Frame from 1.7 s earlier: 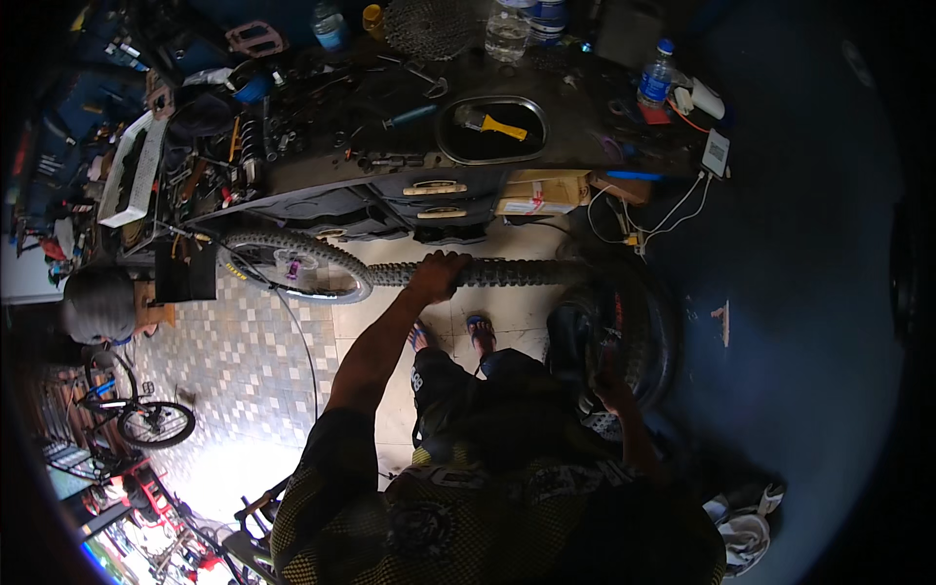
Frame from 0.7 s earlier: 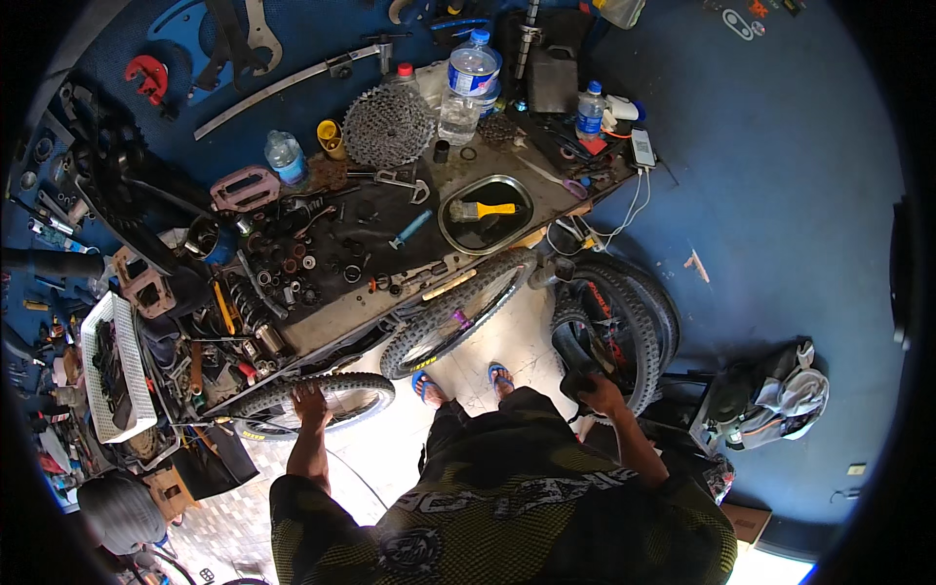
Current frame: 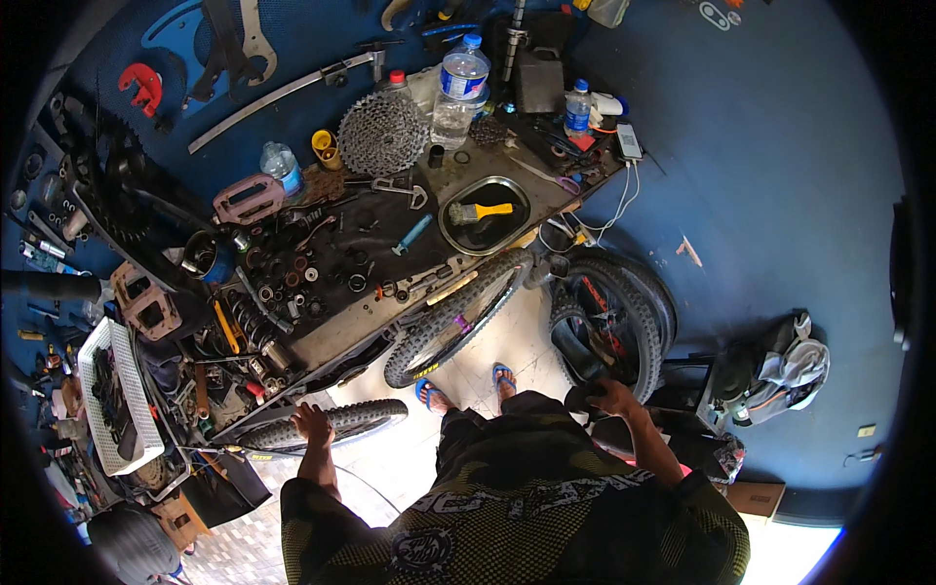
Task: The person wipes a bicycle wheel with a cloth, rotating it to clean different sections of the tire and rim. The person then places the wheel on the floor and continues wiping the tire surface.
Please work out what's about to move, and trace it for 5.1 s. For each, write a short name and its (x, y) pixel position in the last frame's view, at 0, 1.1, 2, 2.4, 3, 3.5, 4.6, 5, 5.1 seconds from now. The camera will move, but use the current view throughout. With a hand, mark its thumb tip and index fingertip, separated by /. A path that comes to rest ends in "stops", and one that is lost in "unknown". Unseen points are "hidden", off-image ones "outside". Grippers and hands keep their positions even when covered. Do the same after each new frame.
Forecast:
knobby bicycle wheel with purple hub and brake rotor: (322, 427) (411, 420) (482, 449) (491, 561) (375, 567) (392, 580) stops
dark olive cloth: (582, 396) (584, 353) (579, 358) (558, 379) (520, 409) (507, 443) (480, 492) (409, 477) (413, 468)
left hand: (324, 420)/(312, 408) (386, 468)/(382, 443) (487, 537)/(458, 532) outside outside outside outside stops
right hand: (588, 402)/(591, 388) (587, 351)/(584, 343) (576, 359)/(572, 349) (548, 379)/(540, 365) (515, 404)/(500, 393) (467, 454)/(441, 442) (440, 492)/(415, 487) (431, 464)/(412, 479) (423, 461)/(416, 481)

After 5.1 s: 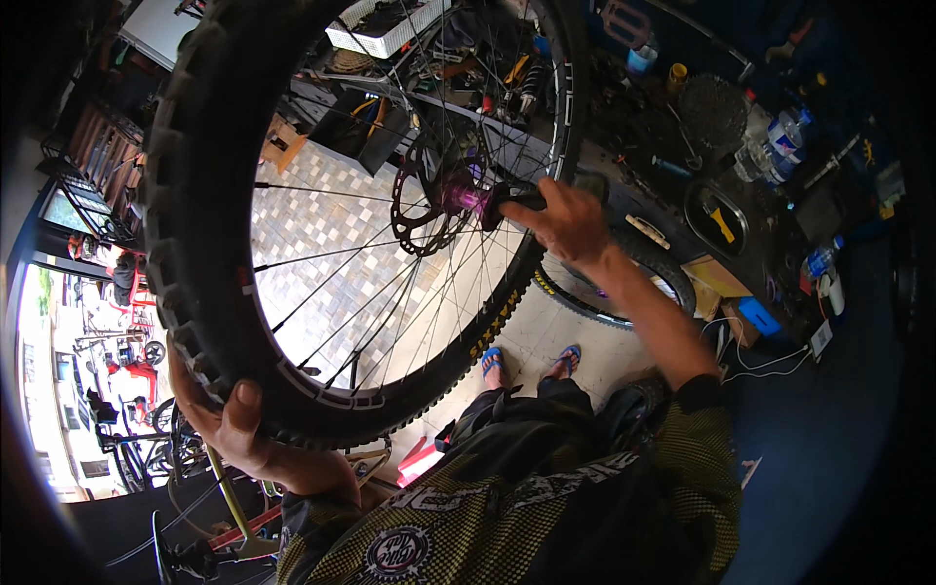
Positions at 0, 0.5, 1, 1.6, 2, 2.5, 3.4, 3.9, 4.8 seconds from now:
knobby bicycle wheel with purple hub and brake rotor: (398, 199) (401, 209) (399, 210) (399, 219) (403, 208) stops
dark olive cloth: (519, 205) (573, 289) (517, 302) (549, 304) (498, 218) (491, 247) (506, 283) (485, 243) (552, 311)
left hand: (239, 383)/(179, 328) (246, 382)/(182, 324) (251, 389)/(189, 328) (252, 403)/(187, 346) (251, 388)/(192, 330) (241, 377)/(187, 330) (228, 336)/(199, 308) (226, 339)/(202, 302) (187, 402)/(150, 291)
right hand: (527, 214)/(508, 211) (574, 231)/(578, 201) (503, 245)/(492, 218) (526, 238)/(500, 238) (502, 252)/(496, 225) (512, 166)/(519, 167) (481, 230)/(493, 225) (492, 209)/(498, 212) (581, 269)/(570, 271)

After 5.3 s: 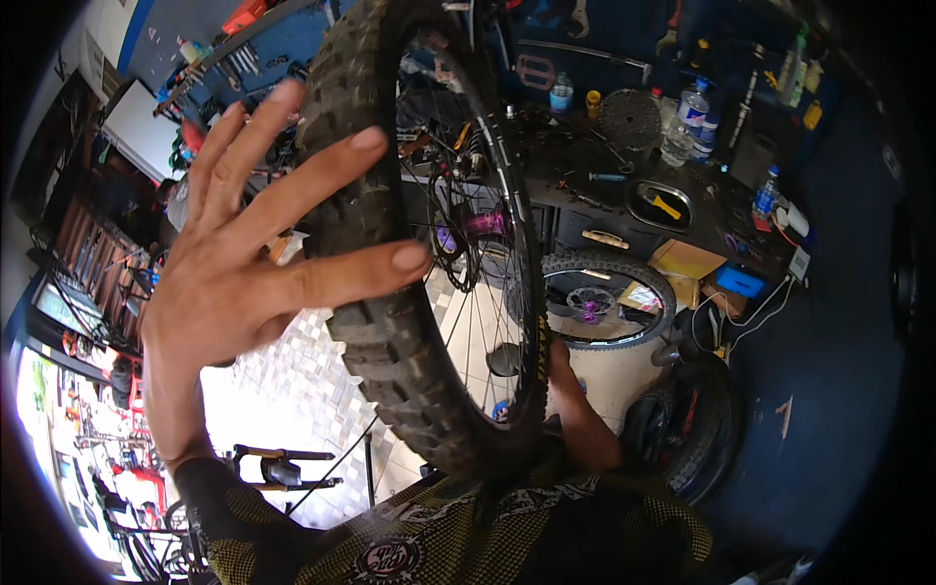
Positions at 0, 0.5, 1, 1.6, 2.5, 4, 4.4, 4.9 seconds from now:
knobby bicycle wheel with purple hub and brake rotor: (436, 234) (497, 229) (396, 259) (399, 197) (406, 195) (390, 209) (375, 243) (396, 367)
dark olive cloth: (507, 360) (572, 354) (519, 346) (548, 314) (477, 296) (487, 253) (569, 319) (682, 302)
left hand: (329, 270)/(388, 229) (297, 161)/(310, 39) (231, 184)/(216, 165) (245, 157)/(229, 150) (279, 130)/(253, 117) (280, 164)/(247, 140) (235, 263)/(201, 229) (380, 353)/(355, 327)
right hand: (542, 325)/(528, 331) (602, 328)/(585, 328) (546, 300)/(528, 310) (558, 284)/(554, 280) (497, 239)/(482, 241) (502, 268)/(479, 245) (560, 324)/(571, 302) (701, 284)/(702, 263)

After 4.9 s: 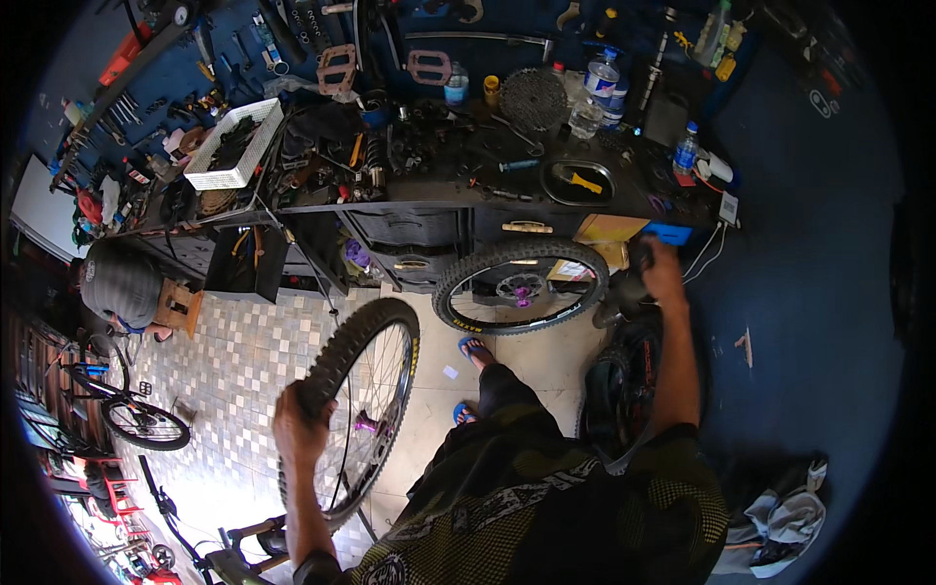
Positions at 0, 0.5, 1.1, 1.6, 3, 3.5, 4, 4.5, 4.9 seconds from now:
knobby bicycle wheel with purple hub and brake rotor: (355, 417) (380, 381) (407, 358) (401, 351) stops
dark olive cloth: (629, 281) (624, 202) hidden hidden hidden hidden hidden hidden hidden
round blue lid: hidden hidden hidden hidden hidden hidden hidden (639, 112) (634, 169)
left hand: (335, 406)/(302, 385) (371, 405)/(344, 401) (430, 397)/(399, 399) (412, 389)/(377, 390) (411, 385)/(376, 383) (405, 388)/(372, 383) stops
right hand: (646, 260)/(644, 239) (629, 178)/(628, 165) (456, 165)/(463, 164) (555, 156)/(553, 139) (622, 106)/(623, 91) (623, 101)/(626, 96) (632, 87)/(635, 88) (655, 119)/(666, 125) (650, 139)/(662, 132)

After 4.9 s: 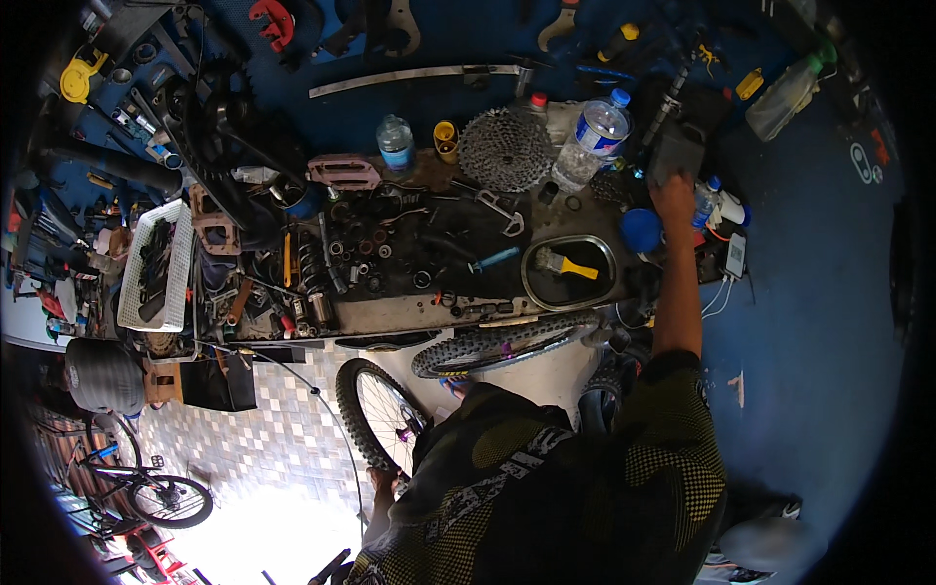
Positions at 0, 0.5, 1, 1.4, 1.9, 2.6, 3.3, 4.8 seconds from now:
knobby bicycle wheel with purple hub and brake rotor: (386, 426) (390, 430) (394, 432) (394, 440) (375, 518) (324, 572) stops
left hand: (401, 468)/(369, 465) (409, 469)/(379, 470) (410, 468)/(383, 471) (409, 474)/(378, 471) (374, 553)/(353, 546) outside outside outside
right hand: (653, 181)/(668, 169) (608, 154)/(628, 118) (620, 155)/(634, 111) (644, 210)/(643, 164) (539, 385)/(514, 331) (502, 491)/(475, 458) (452, 478)/(411, 475) (458, 526)/(400, 500)

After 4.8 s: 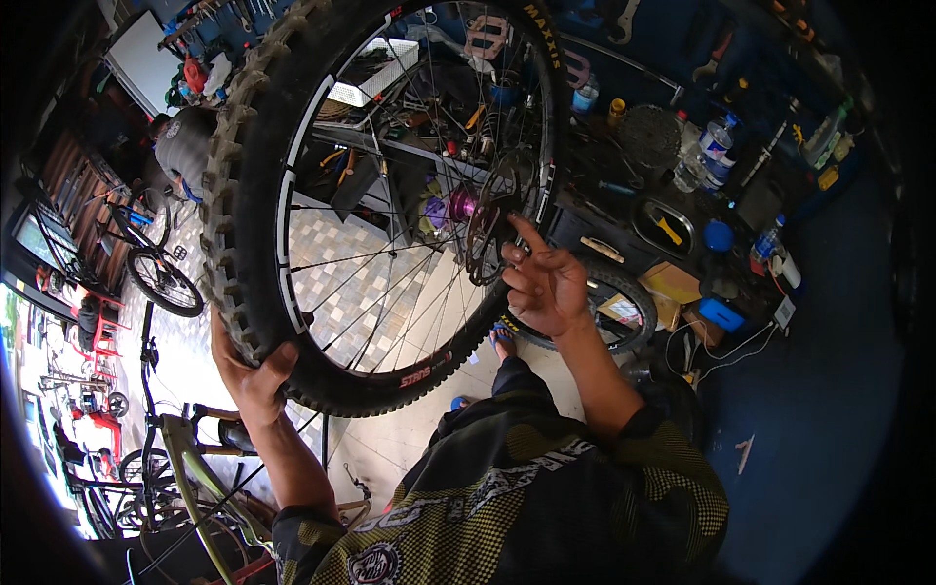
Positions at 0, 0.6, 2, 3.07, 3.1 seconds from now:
knobby bicycle wheel with purple hub and brake rotor: (407, 202) (402, 200) (376, 443) (405, 419) (407, 414)
left hand: (288, 347)/(242, 279) (284, 345)/(244, 280) (367, 464)/(363, 444) (384, 457)/(392, 455) (385, 456)/(393, 452)
right hand: (543, 256)/(508, 216) (529, 258)/(513, 217) (579, 317)/(562, 303) (583, 303)/(573, 294) (587, 300)/(577, 291)

